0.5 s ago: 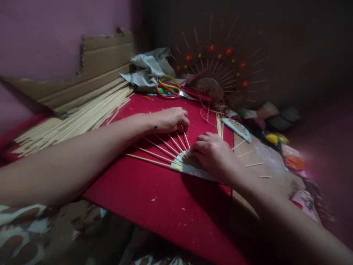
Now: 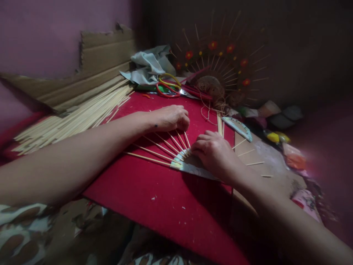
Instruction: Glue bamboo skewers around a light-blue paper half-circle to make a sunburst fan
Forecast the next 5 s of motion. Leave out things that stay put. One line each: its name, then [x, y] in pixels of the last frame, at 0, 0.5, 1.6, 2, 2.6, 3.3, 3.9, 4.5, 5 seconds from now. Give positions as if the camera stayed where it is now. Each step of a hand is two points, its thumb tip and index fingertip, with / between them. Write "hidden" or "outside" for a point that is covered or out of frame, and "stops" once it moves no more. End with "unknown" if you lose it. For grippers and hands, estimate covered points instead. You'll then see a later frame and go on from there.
bamboo skewer: hidden hidden hidden hidden hidden [223, 125] [221, 119] [214, 117] [200, 111]
left hand: [184, 128]/[182, 133] [184, 128]/[182, 134] [184, 128]/[182, 132] [171, 85]/[176, 85] [202, 119]/[201, 121] [219, 135]/[213, 135] [216, 131]/[212, 132] [204, 127]/[202, 126] [206, 113]/[202, 113]
right hand: [193, 149]/[193, 157] [197, 145]/[196, 153] [194, 159]/[192, 162] [210, 167]/[207, 174] [275, 171]/[270, 180] [287, 164]/[272, 173] [286, 162]/[268, 168] [286, 161]/[266, 164] [300, 161]/[291, 166]

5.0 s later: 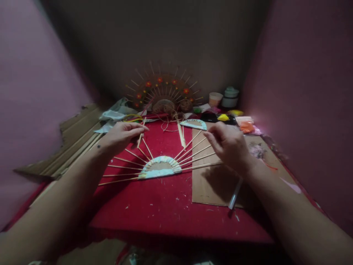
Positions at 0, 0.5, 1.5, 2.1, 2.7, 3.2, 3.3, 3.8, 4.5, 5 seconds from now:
pink hot glue gun: [258, 155] [257, 166] hidden [207, 152] [192, 161] [189, 161] [189, 160] [191, 159] [185, 161] [189, 160]
bamboo skewer: [142, 132] [147, 134] [151, 138] [147, 136] [151, 138] stops
left hand: [146, 132]/[148, 132] [152, 143]/[155, 136] [152, 144]/[153, 137] [149, 140]/[149, 135] [152, 143]/[154, 138] stops
right hand: [206, 133]/[210, 138] [272, 175]/[268, 174] unknown

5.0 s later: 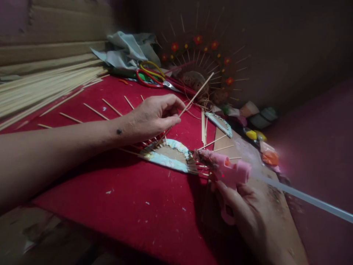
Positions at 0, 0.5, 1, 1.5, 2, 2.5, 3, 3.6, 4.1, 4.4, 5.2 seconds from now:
pink hot glue gun: [229, 172] [228, 172] [227, 174] [253, 189] [275, 203] [277, 189] stops
bamboo skewer: [184, 111] [184, 111] [183, 112] [181, 111] [188, 126] [199, 126] [211, 137] [209, 136] [210, 137] [211, 138] [210, 134]
left hand: [180, 121]/[184, 115] [181, 121]/[184, 115] [181, 122]/[184, 115] [181, 120]/[183, 113] [190, 134]/[190, 125] [193, 145]/[198, 133] [181, 127]/[187, 123] [183, 130]/[186, 126] stops
right hand: [219, 178]/[217, 193] [217, 174]/[206, 158] [218, 174]/[201, 163] unknown

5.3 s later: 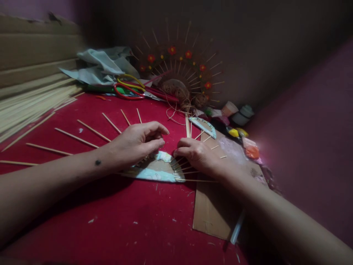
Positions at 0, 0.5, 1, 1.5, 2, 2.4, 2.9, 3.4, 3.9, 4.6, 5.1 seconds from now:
light-blue paper half-circle without skewers: [204, 127] [204, 127] [199, 121] [204, 121] stops
left hand: [167, 142]/[168, 138] [166, 141]/[168, 137] [165, 140]/[166, 137] [164, 144]/[167, 145] [168, 159]/[170, 162] [170, 162]/[167, 166] [167, 165]/[165, 171] [168, 166]/[164, 173] [169, 165]/[166, 174] [164, 140]/[166, 142] [158, 129]/[158, 132]
right hand: [181, 153]/[175, 163] [186, 145]/[178, 151] [198, 125]/[201, 118] [208, 117]/[207, 114] [183, 153]/[179, 159] [179, 152]/[177, 162] [181, 154]/[176, 162] [178, 153]/[175, 161] [179, 153]/[175, 161] [182, 151]/[174, 156] [188, 132]/[189, 129]

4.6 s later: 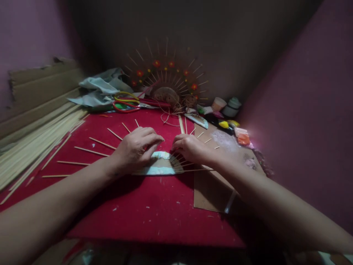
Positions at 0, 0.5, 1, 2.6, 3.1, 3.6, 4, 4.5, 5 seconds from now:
pink hot glue gun: [250, 164] hidden hidden [250, 177] [248, 178] [272, 177] [198, 162] stops
bamboo skewer: hidden [183, 129] [183, 125] [149, 120] [168, 116] [162, 116] [158, 116] [161, 118] [162, 118]
left hand: [160, 141]/[163, 143] [154, 133]/[155, 137] [154, 134]/[155, 137] [155, 132]/[157, 129] [169, 131]/[167, 121] [163, 130]/[160, 129] [159, 130]/[157, 129] [161, 132]/[159, 131] [160, 132]/[159, 131]
right hand: [179, 148]/[173, 154] [182, 131]/[184, 129] [177, 121]/[181, 119] [253, 178]/[254, 175] [257, 189]/[255, 172] [252, 183]/[243, 164] [187, 170]/[175, 153] [183, 171]/[173, 155] [185, 169]/[174, 156]

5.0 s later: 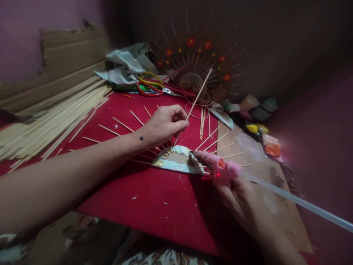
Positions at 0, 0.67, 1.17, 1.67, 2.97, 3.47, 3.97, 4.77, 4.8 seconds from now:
pink hot glue gun: [222, 169] [222, 172] [256, 190] [280, 203] [275, 200] stops
bamboo skewer: [192, 109] [193, 108] [200, 117] [203, 131] [204, 133] stops
left hand: [186, 124]/[186, 124] [187, 125]/[187, 124] [196, 129]/[193, 132] [199, 139]/[196, 142] [200, 141]/[196, 144] [200, 140]/[197, 145] [199, 140]/[194, 146] [192, 140]/[191, 141] [191, 141]/[190, 142]

